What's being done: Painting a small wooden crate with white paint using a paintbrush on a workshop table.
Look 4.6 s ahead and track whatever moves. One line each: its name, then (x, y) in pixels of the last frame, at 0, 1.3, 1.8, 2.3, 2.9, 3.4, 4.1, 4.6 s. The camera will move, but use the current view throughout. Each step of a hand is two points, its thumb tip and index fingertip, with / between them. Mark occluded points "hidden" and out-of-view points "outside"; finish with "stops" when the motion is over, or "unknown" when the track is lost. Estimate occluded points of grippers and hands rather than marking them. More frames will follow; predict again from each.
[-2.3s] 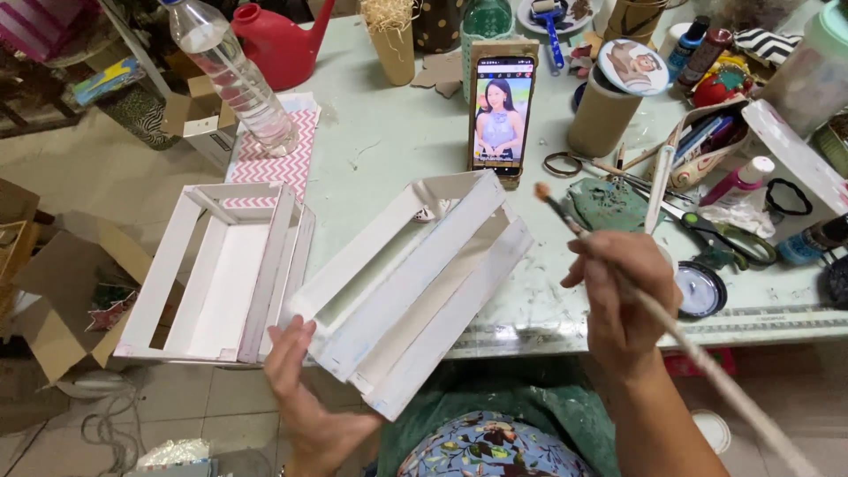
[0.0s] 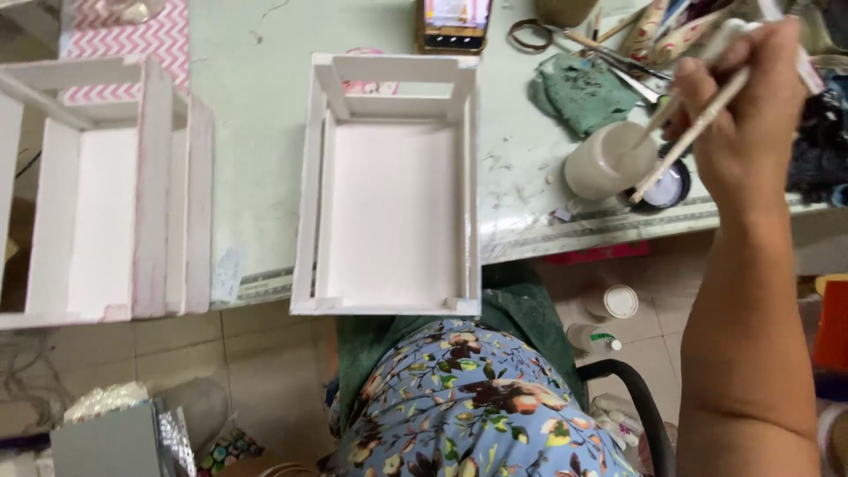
white wooden crate with blue marks: (391, 186) (391, 186) (391, 186) (394, 208) (427, 235) (419, 230) (400, 210) (414, 208)
long wooden paintbrush: (709, 117) (752, 156) (698, 194) (764, 230) (770, 312) (696, 275) (680, 355) (756, 432)
white plastic stirring spoon: (678, 93) (665, 78) stops
left hand: outside/(368, 465) (401, 383)/(329, 332) (319, 310)/(314, 315) (343, 328)/(302, 320) (440, 363)/(303, 287) (437, 356)/(299, 286) (432, 347)/(244, 267) (430, 347)/(263, 248)
right hand: (688, 59)/(732, 59) (669, 133)/(672, 135) (655, 159)/(662, 158) (718, 182)/(714, 172) (710, 251)/(712, 254) (593, 245)/(597, 260) (486, 322)/(506, 299) (532, 375)/(556, 349)

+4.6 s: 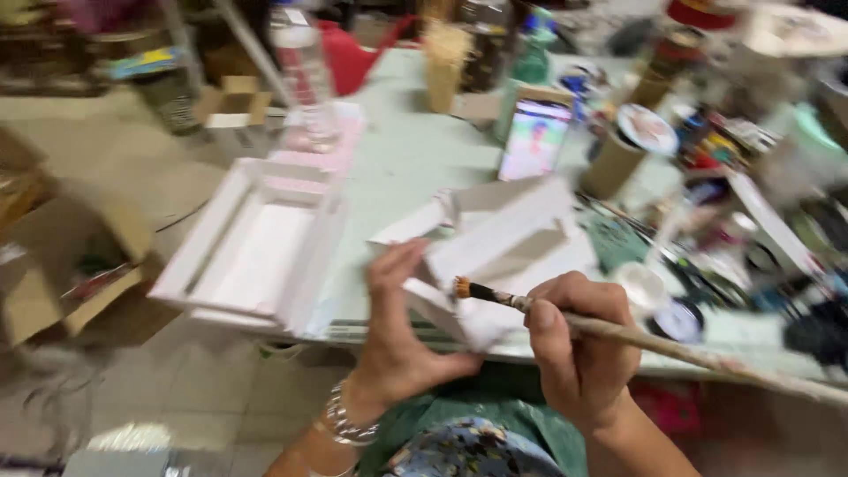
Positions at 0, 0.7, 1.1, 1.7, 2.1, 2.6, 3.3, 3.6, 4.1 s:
long wooden paintbrush: (649, 342) (754, 259) (773, 262) (775, 287) (649, 306) (625, 257) (615, 275) (622, 304) (707, 227)
right hand: (546, 310)/(559, 302) (695, 256)/(695, 265) (698, 259)/(698, 268) (780, 281)/(767, 276) (562, 282)/(572, 271) (547, 239)/(555, 227) (529, 269)/(538, 257) (535, 293)/(546, 280) (633, 203)/(638, 207)

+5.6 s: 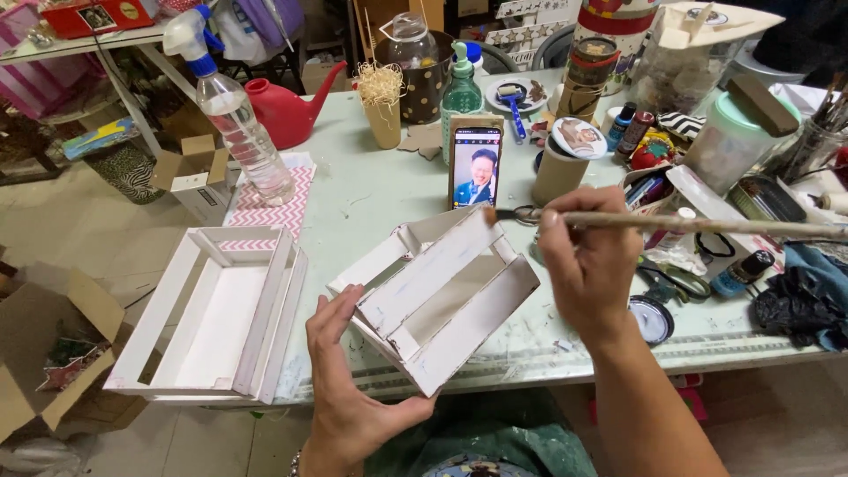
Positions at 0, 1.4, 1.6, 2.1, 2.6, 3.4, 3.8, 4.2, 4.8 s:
white wooden crate with blue marks: (437, 294) (440, 294) (442, 294) (439, 292) (434, 286) (410, 292) (410, 295) (410, 296) (417, 295)
long wooden paintbrush: (666, 223) (668, 270) (665, 302) (675, 278) (652, 293) (491, 398) (541, 360) (542, 331) (559, 346)
right hand: (552, 211)/(559, 211) (576, 244)/(586, 254) (561, 260)/(572, 268) (570, 250)/(578, 260) (592, 265)/(600, 265) (454, 376)/(466, 358) (465, 338)/(474, 330) (483, 328)/(487, 316) (469, 335)/(471, 336)

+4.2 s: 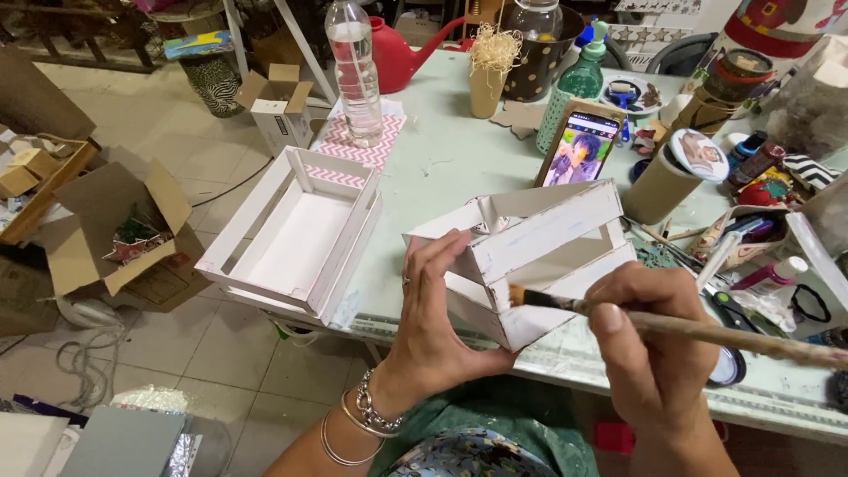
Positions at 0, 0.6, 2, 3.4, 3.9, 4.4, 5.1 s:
white wooden crate with blue marks: (523, 260) (528, 260) (547, 260) (539, 259) stops
long wooden paintbrush: (678, 327) (686, 348) (837, 297) (684, 388) (678, 348) (695, 349) (704, 326)
right hand: (610, 308)/(612, 298) (580, 312)/(583, 314) (714, 252)/(715, 254) (599, 351)/(604, 342) (585, 325)/(590, 317) (596, 306)/(605, 295) (584, 293)/(588, 286)

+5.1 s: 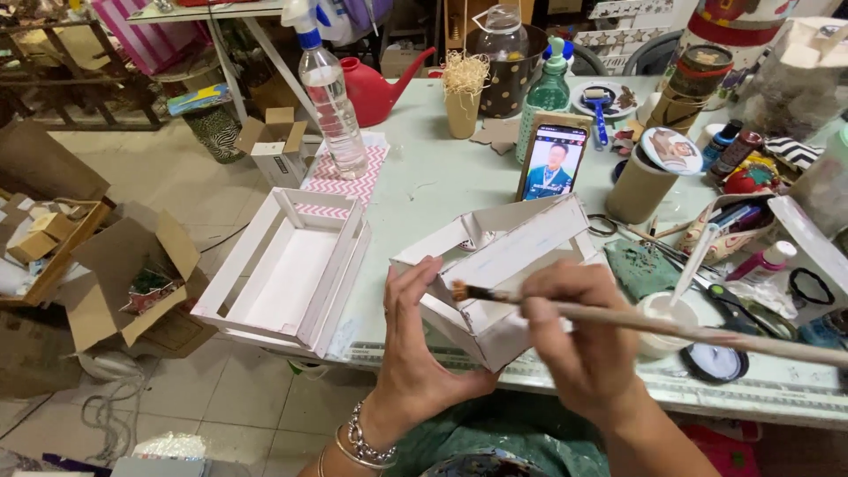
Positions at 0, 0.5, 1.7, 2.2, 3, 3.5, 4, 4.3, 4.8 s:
white wooden crate with blue marks: (501, 276) (505, 276) (508, 262) (507, 260) (503, 263) (505, 263) (513, 264) stops
long wooden paintbrush: (649, 325) (763, 258) (592, 410) (630, 415) (787, 313) outside (748, 345) (740, 345) (759, 337)
left hand: (501, 369)/(432, 265) (491, 370)/(432, 267) (499, 349)/(424, 247) (490, 345)/(422, 244) (489, 355)/(423, 247) (488, 348)/(423, 246) (486, 349)/(423, 250) stops
right hand: (536, 303)/(540, 295) (687, 214)/(689, 222) (535, 378)/(540, 360) (571, 376)/(573, 365) (712, 303)/(716, 311) (741, 309)/(744, 320) (704, 321)/(706, 321) (660, 302)/(664, 303) (669, 287)/(667, 289)

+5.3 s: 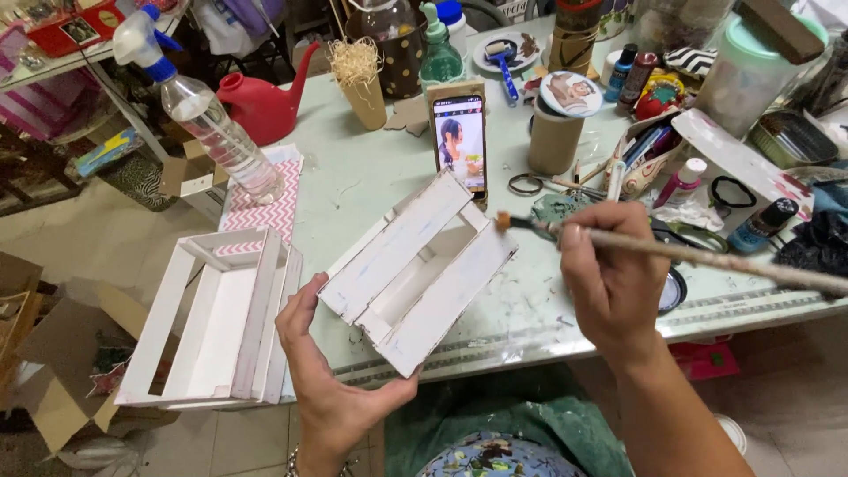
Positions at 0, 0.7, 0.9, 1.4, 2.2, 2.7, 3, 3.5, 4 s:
long wooden paintbrush: (672, 252) (687, 290) (663, 343) (673, 257) (596, 198) (668, 241) (678, 223) (654, 301) (677, 248)
right hand: (574, 228)/(575, 230) (591, 256)/(592, 249) (551, 316)/(550, 299) (555, 235)/(558, 236) (490, 217)/(511, 230) (540, 209)/(543, 220) (554, 201)/(561, 220) (535, 230)/(535, 240) (607, 216)/(606, 234)

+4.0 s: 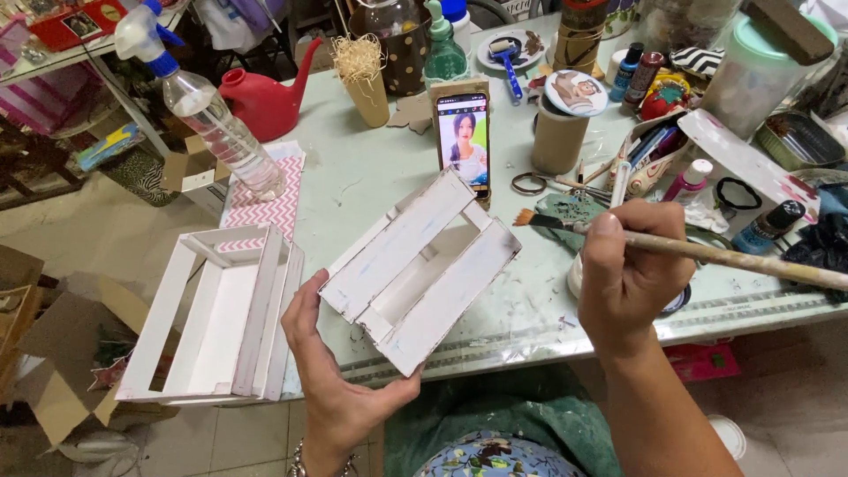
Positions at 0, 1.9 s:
white wooden crate with blue marks: (420, 270) (465, 329)
long wooden paintbrush: (682, 249) (778, 447)
left hand: (413, 361)/(314, 279) (495, 464)/(483, 468)
right hand: (612, 216)/(610, 234) outside

